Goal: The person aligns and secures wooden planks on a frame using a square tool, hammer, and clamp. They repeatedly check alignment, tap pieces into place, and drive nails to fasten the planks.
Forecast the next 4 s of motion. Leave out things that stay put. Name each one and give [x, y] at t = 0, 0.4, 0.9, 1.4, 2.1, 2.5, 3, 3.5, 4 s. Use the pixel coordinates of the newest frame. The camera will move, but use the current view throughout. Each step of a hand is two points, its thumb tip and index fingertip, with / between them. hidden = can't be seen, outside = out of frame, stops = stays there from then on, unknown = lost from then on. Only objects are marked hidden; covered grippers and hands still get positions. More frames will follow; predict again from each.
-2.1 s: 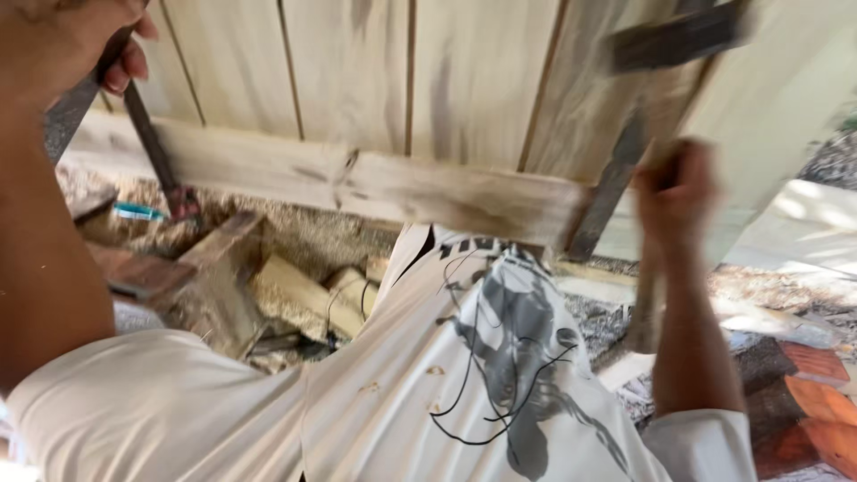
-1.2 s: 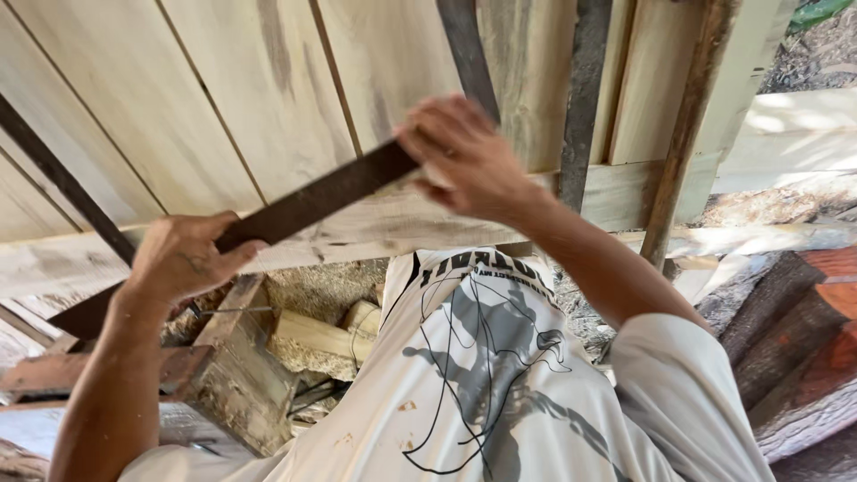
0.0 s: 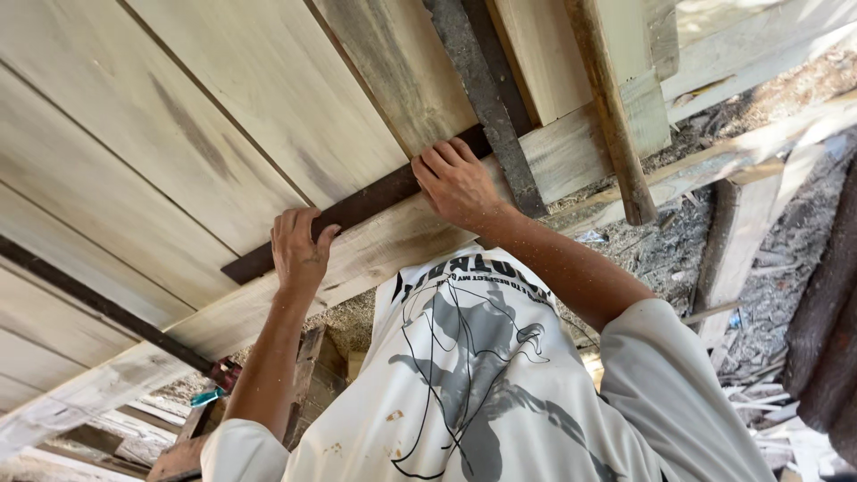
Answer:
dark steel framing square: [372, 199] [368, 202] [378, 199] [379, 196] [372, 201] [367, 201] [356, 206] [356, 208] [377, 200]
left hand: [337, 224]/[318, 212] [335, 218]/[320, 215] [338, 209]/[330, 210] [377, 229]/[372, 217] [234, 269]/[222, 268] [227, 275]/[222, 266] [213, 273]/[221, 264] [227, 268]/[231, 257] [222, 274]/[226, 262]
right hand: [422, 183]/[417, 161] [414, 174]/[415, 159] [433, 176]/[429, 159] [450, 165]/[436, 150] [437, 167]/[426, 156] [439, 164]/[426, 150] [454, 163]/[438, 147] [477, 141]/[456, 136] [465, 155]/[449, 146]

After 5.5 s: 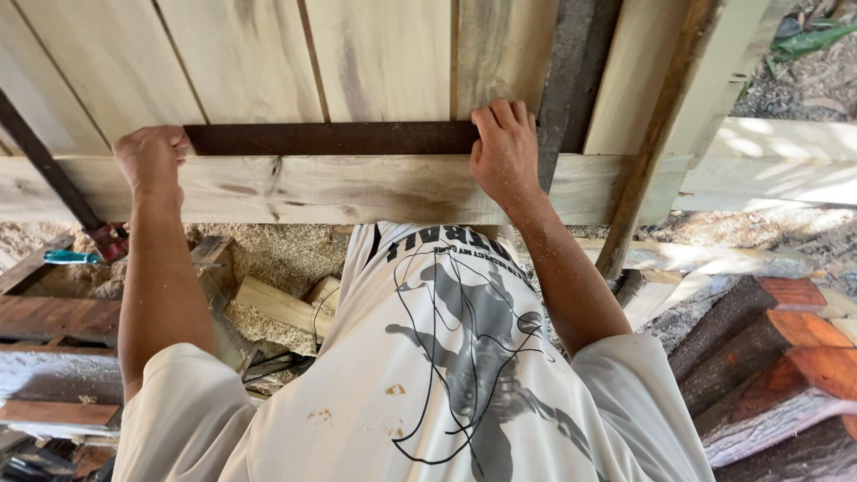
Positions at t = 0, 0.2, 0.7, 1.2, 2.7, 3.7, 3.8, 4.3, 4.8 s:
dark steel framing square: [368, 138] [372, 138] [376, 138] [376, 138] [370, 138] [379, 125] [370, 120] [384, 120] [380, 122]
wooden-handled sledge hammer: [664, 114] [664, 114] [664, 114] [664, 114] [664, 114] [662, 108] [662, 75] [683, 87] [680, 85]
left hand: [176, 132]/[182, 127] [175, 131]/[182, 126] [169, 131]/[181, 129] [171, 132]/[181, 129] [192, 126]/[183, 123] [212, 97]/[160, 93] [248, 107]/[194, 108] [314, 118]/[245, 115] [308, 124]/[241, 120]
right hand: [486, 140]/[477, 122] [485, 138]/[476, 120] [482, 139]/[474, 119] [483, 139]/[474, 118] [487, 145]/[482, 129] [632, 176]/[647, 161] [637, 177]/[650, 158] [644, 168]/[669, 151] [641, 175]/[670, 153]

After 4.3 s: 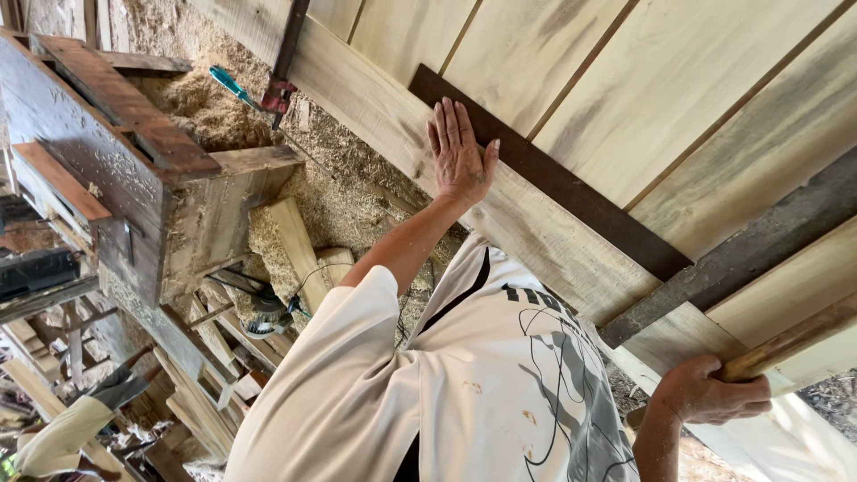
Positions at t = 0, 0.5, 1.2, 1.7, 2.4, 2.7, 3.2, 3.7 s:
dark steel framing square: [549, 178] [544, 178] [532, 187] [551, 207] [546, 198] [537, 199] [468, 146] [416, 202]
wooden-handled sledge hammer: [810, 335] [808, 331] [800, 332] [792, 337] [807, 341] [810, 355] [830, 343] [837, 354]
left hand: [499, 136]/[455, 95] [491, 137]/[449, 96] [483, 145]/[443, 104] [533, 212]/[543, 175] [521, 194]/[527, 161] [523, 194]/[522, 168] [474, 112]/[437, 118] [338, 120]/[298, 129]
right hand: [713, 371]/[747, 373] [707, 374]/[746, 375] [694, 376]/[733, 385] [683, 378]/[721, 386] [701, 381]/[740, 389] [707, 394]/[746, 401] [739, 342]/[797, 356] [526, 312]/[566, 256]

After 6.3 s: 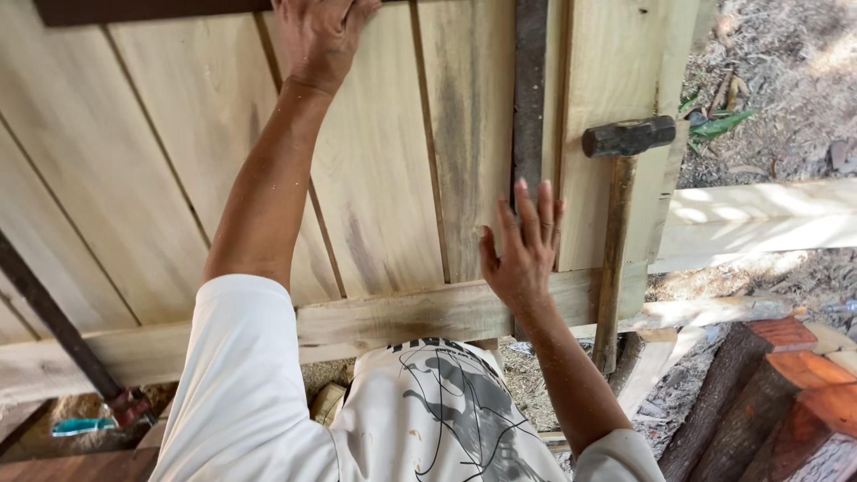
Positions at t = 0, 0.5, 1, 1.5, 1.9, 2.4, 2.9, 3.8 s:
dark steel framing square: [241, 5] [256, 1] outside outside outside outside [284, 2] [331, 0]
right hand: [486, 223]/[504, 190] [535, 198]/[541, 179] [588, 174]/[588, 171] [644, 248]/[665, 235] [611, 241]/[640, 222] [609, 239]/[639, 221] [618, 239]/[646, 221] [557, 247]/[637, 208]

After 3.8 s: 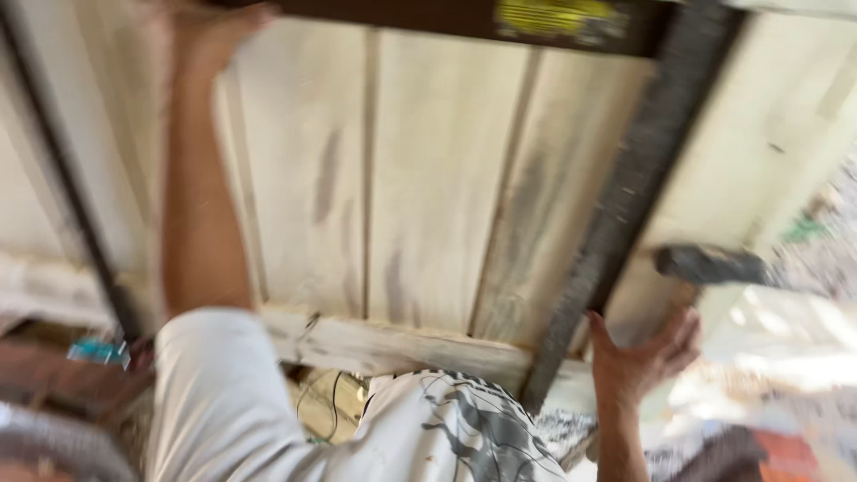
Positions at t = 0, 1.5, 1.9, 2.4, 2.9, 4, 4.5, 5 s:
dark steel framing square: [442, 13] [427, 16] [436, 15] [418, 10] [433, 15] outside stops
right hand: [591, 321]/[688, 311] [569, 333]/[592, 314] [573, 334]/[598, 314] [581, 327]/[606, 301] [572, 334]/[597, 311] [583, 308]/[604, 287] [624, 282]/[646, 264] [508, 335]/[535, 297]

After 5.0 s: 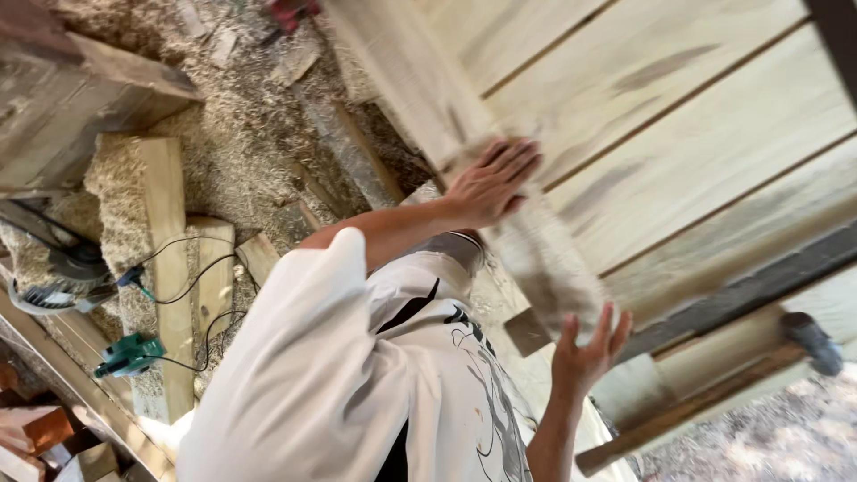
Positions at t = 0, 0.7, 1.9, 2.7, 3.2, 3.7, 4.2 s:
left hand: [524, 199]/[538, 155] [546, 191]/[561, 149] [531, 189]/[553, 160] [532, 194]/[553, 165] [535, 197]/[555, 167] [525, 182]/[555, 166] [528, 165]/[555, 157]
right hand: [569, 316]/[609, 305] [533, 294]/[606, 283] [518, 286]/[590, 278] [520, 297]/[591, 285] [528, 299]/[593, 284] [521, 293]/[581, 282] [450, 322]/[470, 319]

